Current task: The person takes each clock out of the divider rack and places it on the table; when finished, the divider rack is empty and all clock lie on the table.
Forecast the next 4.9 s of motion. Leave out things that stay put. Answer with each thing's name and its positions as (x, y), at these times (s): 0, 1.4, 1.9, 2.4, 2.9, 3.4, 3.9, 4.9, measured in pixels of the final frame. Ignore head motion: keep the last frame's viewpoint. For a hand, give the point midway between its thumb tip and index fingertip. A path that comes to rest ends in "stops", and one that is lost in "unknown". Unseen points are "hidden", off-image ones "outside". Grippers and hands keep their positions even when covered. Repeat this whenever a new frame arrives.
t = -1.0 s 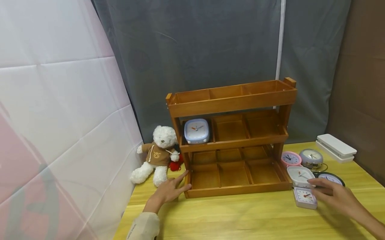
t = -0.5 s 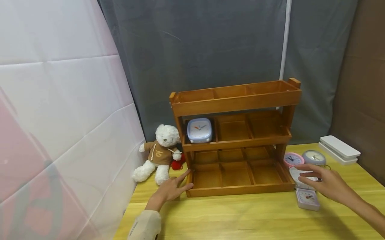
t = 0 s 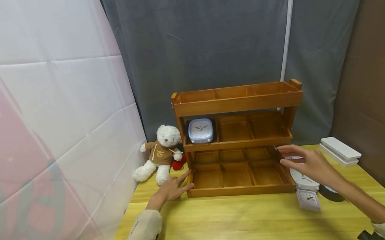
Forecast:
light blue rounded square alarm clock: (201, 131) (201, 131) (201, 131) (200, 131) (203, 128) (218, 129) (242, 134) (297, 156)
right hand: (270, 156) (216, 130) (198, 133) (192, 135) (195, 131) (212, 133) (237, 138) (291, 162)

